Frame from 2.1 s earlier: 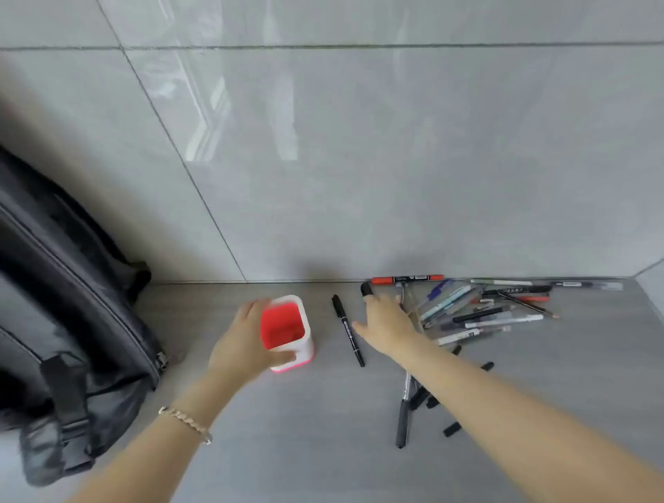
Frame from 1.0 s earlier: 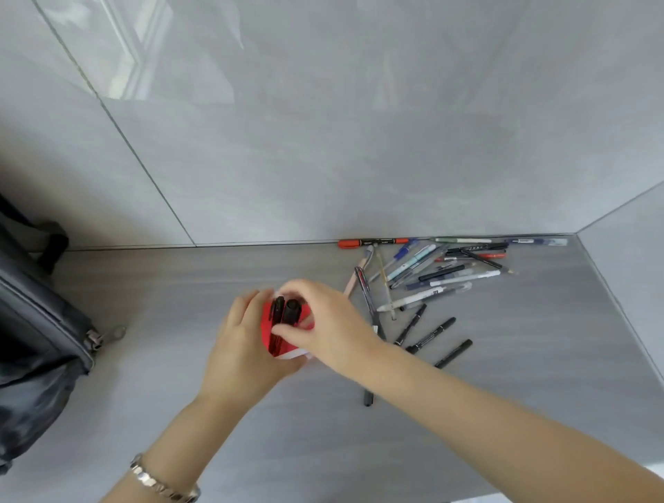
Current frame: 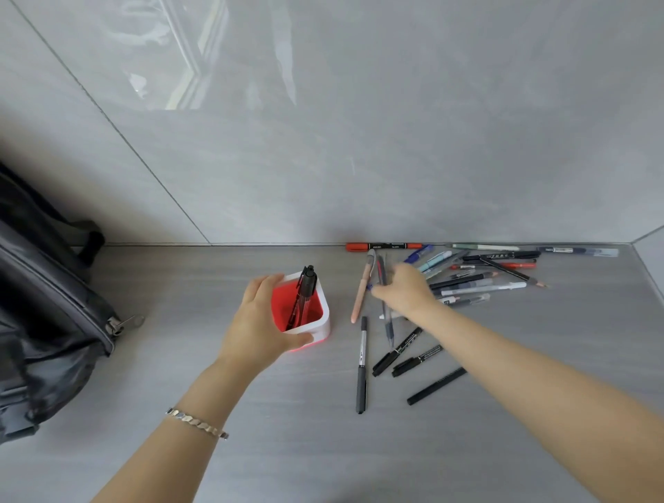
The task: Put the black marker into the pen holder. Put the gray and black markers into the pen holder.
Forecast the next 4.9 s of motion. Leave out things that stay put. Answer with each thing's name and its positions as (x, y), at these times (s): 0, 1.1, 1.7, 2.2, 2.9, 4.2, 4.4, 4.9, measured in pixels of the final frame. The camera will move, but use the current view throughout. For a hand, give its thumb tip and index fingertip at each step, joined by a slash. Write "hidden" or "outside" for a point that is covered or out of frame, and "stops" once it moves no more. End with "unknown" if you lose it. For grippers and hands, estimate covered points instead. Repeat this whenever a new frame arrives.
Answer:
white and red pen holder: (302, 311) (302, 314) (309, 321) (431, 355) (589, 380) (485, 375) (493, 373) (462, 362)
clear red and gray pens: (385, 298) (445, 350) stops
pair of black markers: (406, 356) (413, 349) (374, 278) (490, 392) stops
gray and white marker: (362, 365) (362, 365) (362, 365) (362, 365) (428, 346) (482, 366) (473, 369) (453, 375)
slim black pen: (438, 385) (438, 385) (438, 385) (438, 385) (438, 385) (478, 379) (475, 381) (469, 386)
white marker: (446, 301) (446, 301) (446, 301) (446, 301) (446, 301) (446, 301) (446, 301) (419, 306)
left hand: (312, 336)/(284, 272) (311, 339)/(287, 274) (323, 346)/(293, 274) (445, 401)/(408, 282) (410, 360)/(404, 362) (478, 352)/(480, 332) (507, 391)/(501, 351) (412, 313)/(411, 303)
right hand: (373, 288)/(381, 290) (431, 393)/(412, 370) (360, 288)/(357, 281) (421, 423)/(447, 299) (553, 394)/(576, 353) (446, 394)/(467, 355) (443, 390)/(469, 346) (442, 394)/(464, 336)

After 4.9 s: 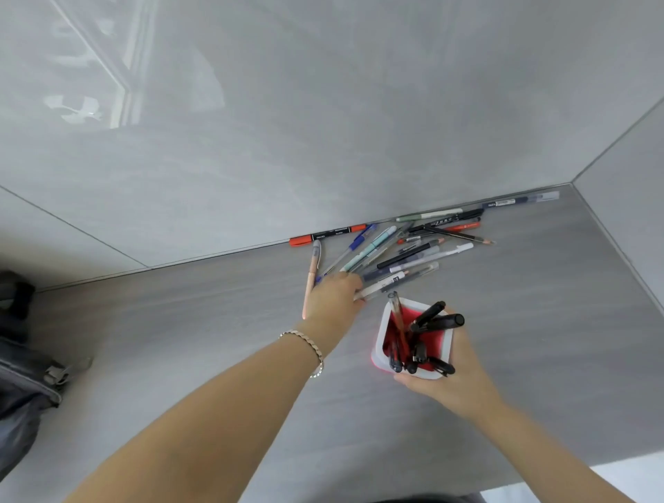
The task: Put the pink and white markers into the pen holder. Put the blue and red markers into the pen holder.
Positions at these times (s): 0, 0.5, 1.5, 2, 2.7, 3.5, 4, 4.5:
white and red pen holder: (412, 338) (414, 341) (423, 341) (425, 344) (415, 339) (414, 344) stops
white marker: (371, 288) (296, 260) (380, 271) (394, 320) (402, 346) stops
pink marker: (311, 278) (315, 273) (404, 278) (410, 320) (419, 345) stops
blue pen: (349, 248) (349, 248) (349, 248) (349, 248) (349, 248) (317, 240) (308, 270) (429, 300)
red and black marker: (328, 233) (328, 233) (328, 233) (328, 233) (328, 233) (332, 235) (327, 273) (416, 332)
left hand: (362, 297)/(361, 287) (302, 291)/(297, 295) (406, 303)/(415, 289) (417, 315)/(433, 288) (415, 279)/(429, 277) (307, 244)/(310, 234) (309, 283)/(307, 286) (441, 350)/(439, 347)
right hand: (395, 374)/(412, 311) (395, 372)/(414, 313) (395, 373)/(404, 315) (393, 369)/(402, 313) (392, 372)/(408, 318) (408, 372)/(421, 322) (427, 392)/(455, 293) (432, 341)/(412, 319)

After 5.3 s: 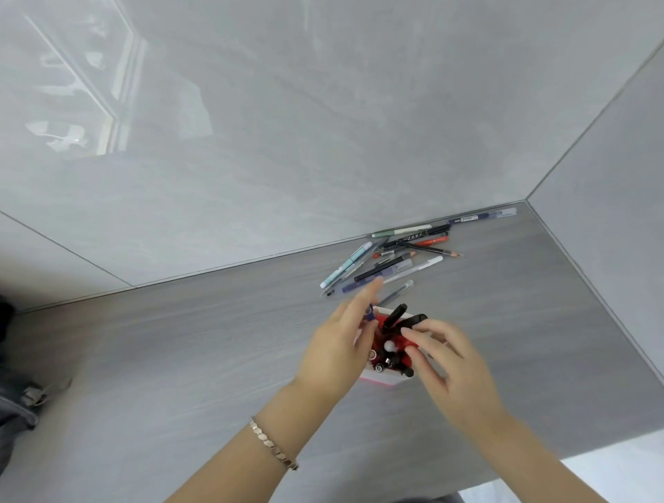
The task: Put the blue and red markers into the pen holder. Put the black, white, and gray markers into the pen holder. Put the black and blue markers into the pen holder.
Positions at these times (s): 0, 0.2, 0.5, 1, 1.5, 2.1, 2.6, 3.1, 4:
white and red pen holder: (388, 353) (388, 353) (387, 350) (312, 314) (309, 323) (311, 322) (295, 326) (311, 323) (316, 324)
blue pen: (369, 314) (336, 307) (289, 298) (289, 298) (289, 298) (289, 298) (289, 298) (289, 298) hidden
red and black marker: (407, 338) (319, 303) stops
clear gray pen: (394, 294) (394, 294) (392, 296) (453, 265) (433, 280) (322, 267) (317, 297) (312, 320) hidden
slim white pen: (409, 271) (409, 271) (409, 271) (409, 271) (408, 283) (316, 274) (297, 286) (281, 296) (281, 296)
black and blue pens: (378, 273) (378, 273) (378, 273) (378, 273) (378, 273) (378, 273) (378, 273) (376, 272) (367, 322)
left hand: (375, 317)/(396, 280) (382, 327)/(392, 302) (383, 390)/(383, 289) (323, 343)/(291, 270) (314, 353)/(282, 278) (314, 350)/(278, 274) (318, 351)/(279, 275) (314, 350)/(278, 274) (305, 291)/(304, 265)
right hand: (408, 344)/(401, 328) (447, 301)/(438, 290) (399, 302)/(390, 289) (464, 245)/(463, 248) (416, 261)/(421, 270) (313, 240)/(320, 218) (271, 307)/(283, 264) (400, 270)/(403, 253) (383, 311)/(362, 316)

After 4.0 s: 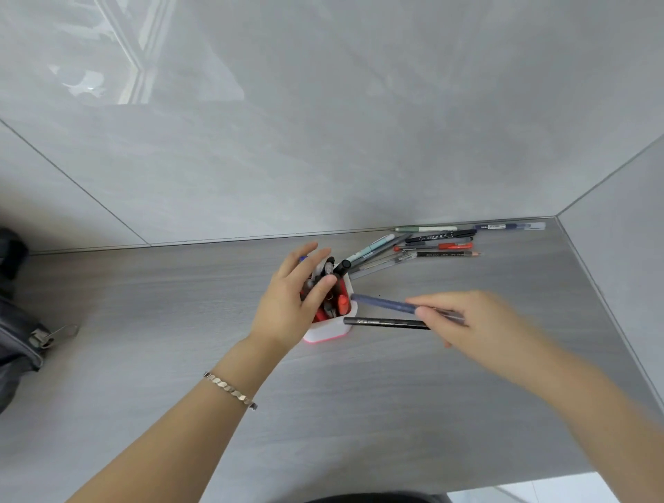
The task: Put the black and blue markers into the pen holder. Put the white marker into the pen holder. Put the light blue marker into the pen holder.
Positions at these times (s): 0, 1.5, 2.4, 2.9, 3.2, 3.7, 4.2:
white and red pen holder: (330, 309) (329, 299) (328, 308) (326, 309) (327, 308) (320, 305) (325, 295)
translucent white pens: (380, 265) (373, 281) (372, 283) (327, 269) (344, 269) (333, 284) (329, 284)
left hand: (331, 275)/(332, 249) (333, 318)/(310, 246) (333, 319)/(310, 243) (335, 325)/(303, 244) (334, 326)/(301, 248) (333, 325)/(304, 246) (334, 323)/(308, 249)
right hand: (413, 307)/(390, 308) (410, 310)/(401, 289) (392, 272)/(391, 273) (326, 261)/(329, 266) (340, 229)/(346, 241) (327, 270)/(318, 249) (360, 228)/(346, 216)

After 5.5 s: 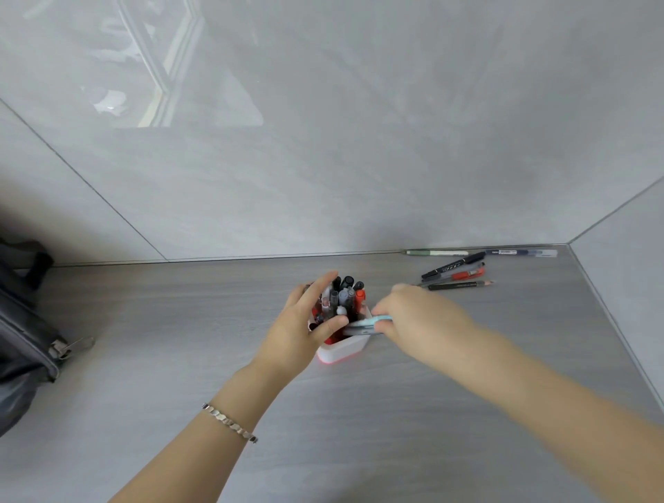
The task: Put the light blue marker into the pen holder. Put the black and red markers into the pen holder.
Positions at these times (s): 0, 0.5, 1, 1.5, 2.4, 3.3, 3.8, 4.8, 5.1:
light blue marker with gray pen: (368, 325) (354, 322) (347, 311) (352, 314) (359, 320) hidden hidden hidden hidden
red gel pen: (454, 277) (454, 277) (454, 277) (454, 277) (427, 311) (356, 293) (387, 304) stops
black pencil: (461, 285) (461, 285) (461, 285) (461, 285) (448, 320) (334, 289) (381, 272) (333, 310) (345, 320)
left hand: (344, 314)/(339, 269) (341, 350)/(320, 275) (342, 349)/(321, 273) (352, 348)/(325, 273) (355, 339)/(332, 272) (340, 325)/(326, 277) (343, 344)/(321, 272) (343, 342)/(323, 277) (354, 344)/(326, 272)
right hand: (376, 315)/(377, 319) (368, 289)/(357, 290) (337, 315)/(343, 293) (354, 316)/(333, 309) (447, 327)/(446, 318) (334, 297)/(330, 281) (384, 282)/(371, 283) (331, 300)/(328, 280) (348, 333)/(340, 330)

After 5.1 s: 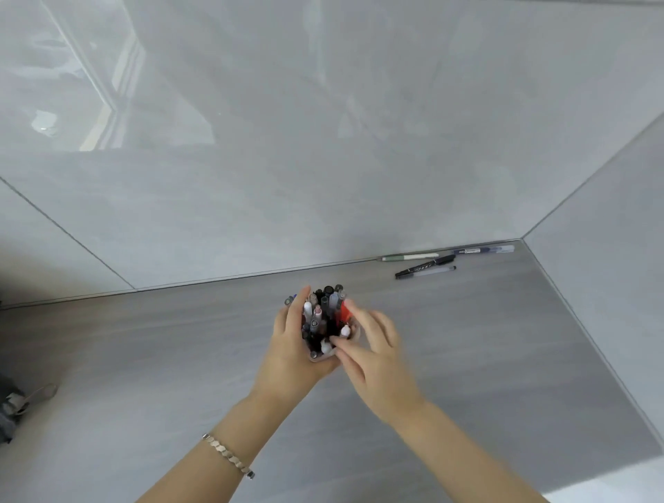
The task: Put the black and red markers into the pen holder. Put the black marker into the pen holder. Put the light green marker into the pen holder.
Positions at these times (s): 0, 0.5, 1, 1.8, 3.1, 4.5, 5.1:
white and red pen holder: (328, 332) (395, 311) (438, 319) (421, 318) (416, 311) (416, 306) (411, 306)
black marker with clear pen: (425, 268) (425, 268) (432, 277) (492, 293) (449, 284) (429, 289) hidden
light green marker: (410, 257) (410, 257) (410, 257) (410, 257) (410, 257) (498, 265) (421, 281)
left hand: (345, 355)/(311, 286) (407, 332)/(385, 266) (442, 334)/(423, 272) (421, 301)/(421, 276) (418, 325)/(394, 258) (419, 325)/(403, 264) (419, 324)/(382, 259)
right hand: (338, 345)/(330, 342) (476, 297)/(464, 286) (447, 283)/(438, 272) (492, 293)/(524, 300) (430, 284)/(435, 270) (499, 262)/(507, 264) (425, 282)/(417, 277)

